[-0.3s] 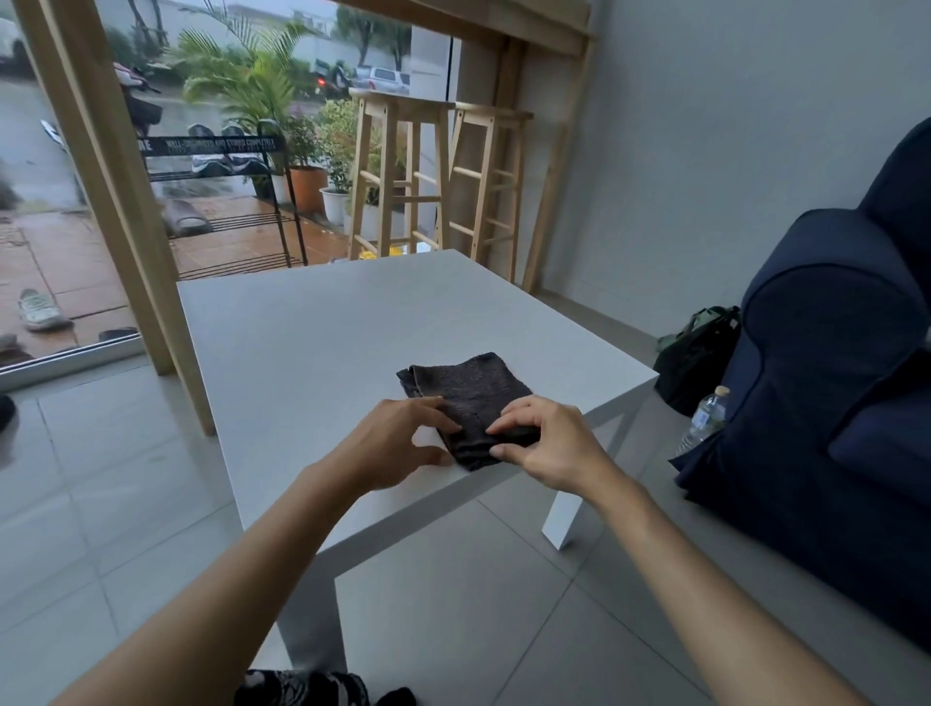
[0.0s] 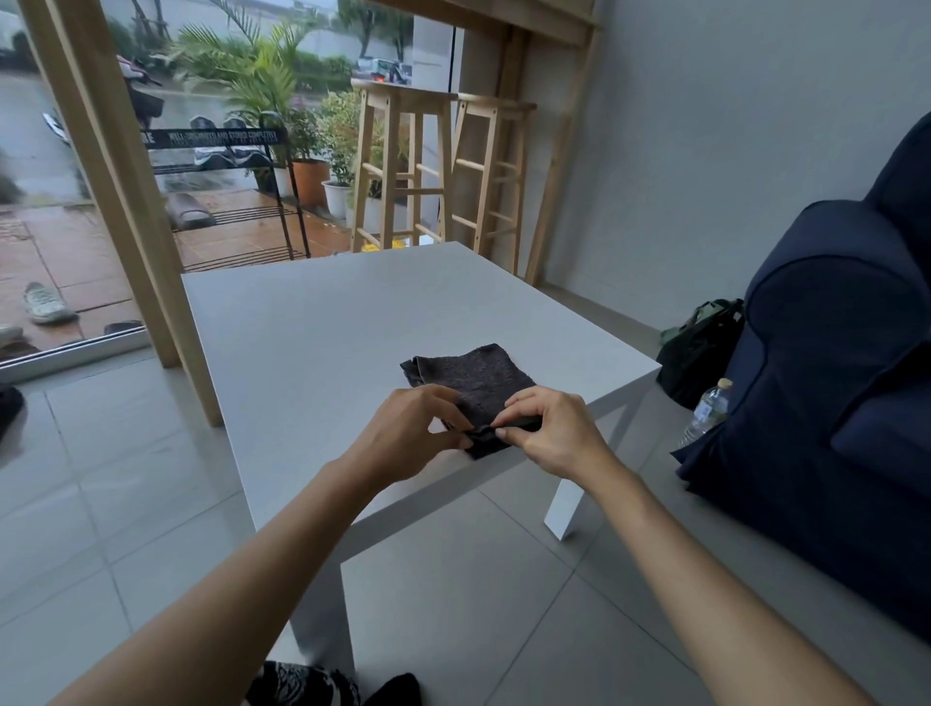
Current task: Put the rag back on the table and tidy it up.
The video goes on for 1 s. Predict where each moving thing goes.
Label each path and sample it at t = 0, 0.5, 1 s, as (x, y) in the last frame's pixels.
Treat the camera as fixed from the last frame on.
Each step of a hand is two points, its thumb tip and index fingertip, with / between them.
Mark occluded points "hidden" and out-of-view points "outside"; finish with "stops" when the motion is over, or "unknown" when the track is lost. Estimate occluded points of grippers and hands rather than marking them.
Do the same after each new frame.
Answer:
left hand: (470, 435)/(471, 425) (447, 365)/(449, 375) (462, 389)/(431, 361)
right hand: (496, 432)/(492, 425) (524, 377)/(510, 369) (501, 370)/(489, 347)

